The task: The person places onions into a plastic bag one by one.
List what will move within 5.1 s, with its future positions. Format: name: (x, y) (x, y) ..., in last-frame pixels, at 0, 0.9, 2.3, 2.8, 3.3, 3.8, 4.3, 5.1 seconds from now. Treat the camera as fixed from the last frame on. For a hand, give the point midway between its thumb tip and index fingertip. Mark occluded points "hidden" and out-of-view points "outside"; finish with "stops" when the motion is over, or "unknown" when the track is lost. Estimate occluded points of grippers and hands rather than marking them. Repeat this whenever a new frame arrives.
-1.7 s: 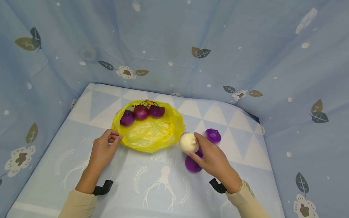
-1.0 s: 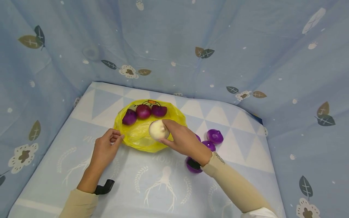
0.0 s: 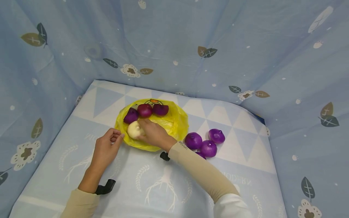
right hand: (135, 129) (131, 133) (146, 134) (177, 142) (213, 131) (220, 131) (218, 134) (218, 137)

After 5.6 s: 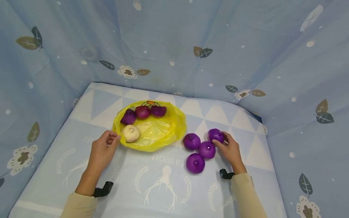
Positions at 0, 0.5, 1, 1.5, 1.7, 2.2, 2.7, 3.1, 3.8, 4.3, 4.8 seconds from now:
purple onion: (215, 136) (214, 129) (201, 124) (172, 122) (162, 124) (151, 124) (147, 126) stops
right hand: (216, 136) (216, 130) (202, 125) (172, 121) (161, 123) (150, 124) (146, 125) (145, 125) (146, 126) (155, 128) (180, 138)

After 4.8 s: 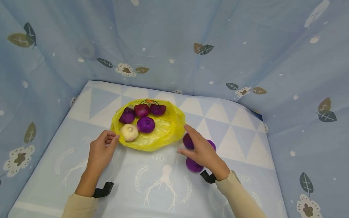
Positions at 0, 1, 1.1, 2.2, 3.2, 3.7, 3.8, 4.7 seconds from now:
purple onion: (211, 145) (209, 148) (208, 148) (208, 147) (201, 136) (178, 127) (174, 126) (162, 122)
right hand: (180, 138) (208, 150) (208, 150) (208, 149) (201, 138) (178, 128) (173, 127) (161, 122)

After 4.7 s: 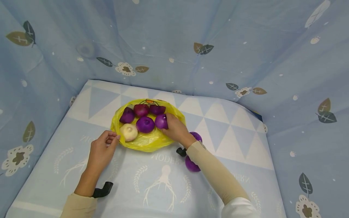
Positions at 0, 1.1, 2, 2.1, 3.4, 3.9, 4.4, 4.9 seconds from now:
purple onion: (196, 137) (196, 137) (195, 140) (195, 140) (195, 139) (197, 141) (194, 136) (169, 131)
right hand: (161, 122) (167, 126) (193, 138) (193, 139) (194, 140) (195, 140) (192, 137) (169, 132)

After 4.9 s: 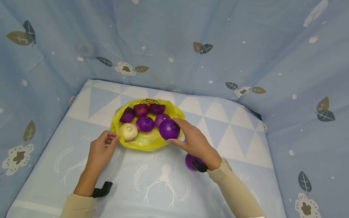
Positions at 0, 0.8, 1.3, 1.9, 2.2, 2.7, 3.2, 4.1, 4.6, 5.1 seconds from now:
purple onion: (169, 130) (144, 137) (143, 141) stops
right hand: (169, 130) (143, 138) (143, 142) (147, 140) (160, 139) (189, 151) (193, 160) (193, 161) (193, 162) (191, 158)

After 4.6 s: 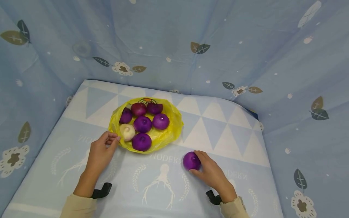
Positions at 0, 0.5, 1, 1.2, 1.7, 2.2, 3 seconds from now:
purple onion: (191, 161) (190, 158) (181, 146) (173, 139) (159, 133) (158, 137) (159, 138)
right hand: (191, 161) (189, 158) (181, 147) (173, 140) (159, 134) (158, 137) (159, 137)

